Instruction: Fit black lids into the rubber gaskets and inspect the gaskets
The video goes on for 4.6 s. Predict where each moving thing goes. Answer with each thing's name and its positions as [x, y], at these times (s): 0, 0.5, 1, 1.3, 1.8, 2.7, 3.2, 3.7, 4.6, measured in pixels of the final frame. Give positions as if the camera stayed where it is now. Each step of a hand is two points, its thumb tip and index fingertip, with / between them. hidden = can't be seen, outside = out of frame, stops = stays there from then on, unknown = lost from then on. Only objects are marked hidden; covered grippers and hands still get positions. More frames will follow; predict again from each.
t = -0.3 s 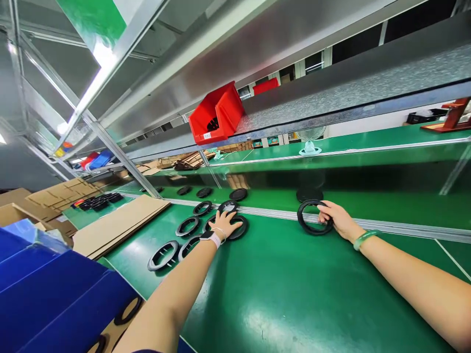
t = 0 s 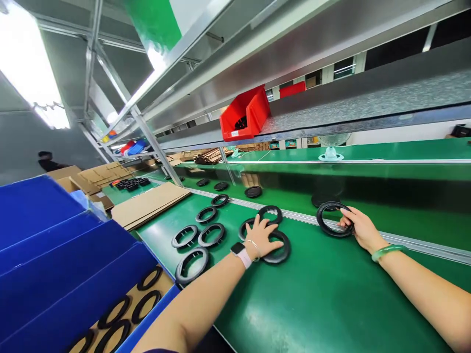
glossy black ring gasket: [336, 219] [341, 217] [337, 217] [337, 218] [339, 217] [336, 216] [337, 215] [336, 214] [312, 237]
black rubber gasket: [192, 265] [192, 265] [216, 275] [231, 282] [239, 261] stops
black rubber gasket: [185, 236] [185, 236] [223, 231] [246, 228] [273, 251] stops
black rubber gasket: [211, 234] [211, 234] [241, 244] [262, 251] [289, 300] stops
black rubber gasket: [206, 214] [206, 214] [206, 214] [206, 214] [206, 214] [263, 215] [275, 224] stops
black rubber gasket: [220, 200] [220, 200] [220, 200] [220, 200] [220, 200] [291, 217] [303, 238] stops
black rubber gasket: [249, 229] [333, 284] stops
black rubber gasket: [269, 215] [350, 251] stops
black rubber gasket: [274, 247] outside stops
left hand: [284, 246]/[278, 226] [272, 254]/[266, 227] unknown
right hand: [341, 208]/[346, 218] [348, 210]/[348, 214] [345, 209]/[347, 215] [343, 210]/[347, 215] [345, 209]/[345, 211] [342, 207]/[345, 213] [344, 206]/[346, 212] [345, 205]/[345, 209] [316, 223]/[315, 229]

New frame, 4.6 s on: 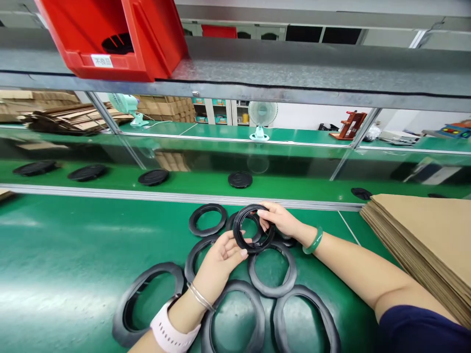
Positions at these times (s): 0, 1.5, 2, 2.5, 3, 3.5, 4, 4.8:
glossy black ring gasket: [254, 228] [251, 240] [247, 236] [233, 227] [239, 228] stops
round black lid: [361, 193] hidden hidden [312, 190] [240, 227] stops
left hand: [250, 248]/[244, 232] [255, 263]/[244, 245] [251, 260]/[240, 242] [237, 251]/[229, 237] [246, 249]/[233, 231] [247, 251]/[234, 232] stops

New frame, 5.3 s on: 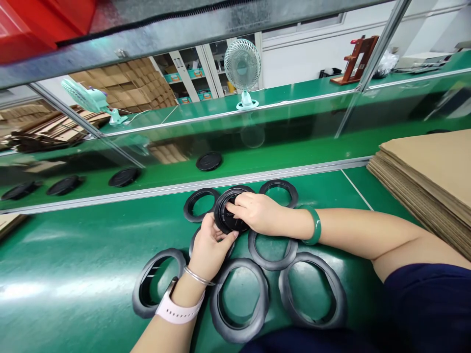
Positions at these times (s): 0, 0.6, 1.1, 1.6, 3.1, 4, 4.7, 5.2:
glossy black ring gasket: [233, 211] [233, 213] [233, 217] [231, 209] [252, 225] stops
round black lid: [234, 211] [233, 213] [233, 218] [231, 209] [274, 150] [269, 149] [266, 150] [262, 151]
left hand: [240, 231]/[225, 218] [241, 232]/[221, 209] [231, 225]/[220, 210] [222, 220]/[212, 205] [249, 242]/[248, 233] stops
right hand: [235, 215]/[227, 207] [237, 198]/[233, 190] [233, 209]/[235, 199] [235, 205]/[237, 190] [273, 167]/[270, 161] [273, 167]/[267, 163] stops

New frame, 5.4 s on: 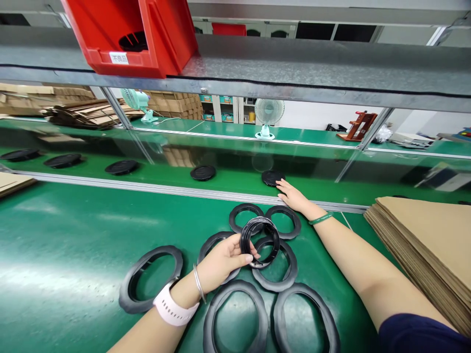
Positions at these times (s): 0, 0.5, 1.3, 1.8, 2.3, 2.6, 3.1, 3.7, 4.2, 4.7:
round black lid: [273, 178] [235, 194] [247, 187] [244, 187] [244, 190] [244, 190] [235, 189] stops
left hand: [256, 258]/[252, 249] [254, 268]/[253, 253] [253, 269]/[251, 254] [254, 261]/[251, 250] [255, 261]/[252, 251] [255, 261]/[252, 252] [254, 262]/[252, 251] [252, 266]/[252, 251] stops

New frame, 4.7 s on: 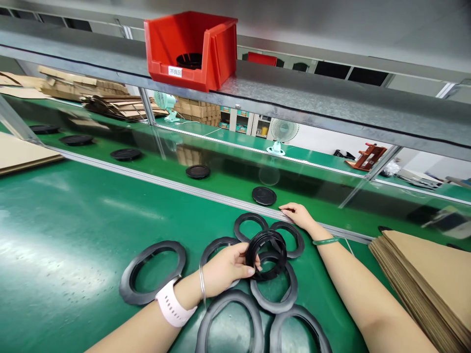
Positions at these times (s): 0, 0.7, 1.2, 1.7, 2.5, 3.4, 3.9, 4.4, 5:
round black lid: [385, 229] [385, 229] [385, 229] [385, 229] [385, 229] [385, 229] [379, 226] [312, 203] [309, 207]
right hand: [283, 211]/[280, 209] [283, 211]/[279, 209] [283, 211]/[279, 209] [283, 211]/[279, 209] [283, 211]/[279, 209] [315, 202]/[314, 197] [349, 216]/[354, 218] [311, 204]/[305, 199] [305, 206]/[304, 204]

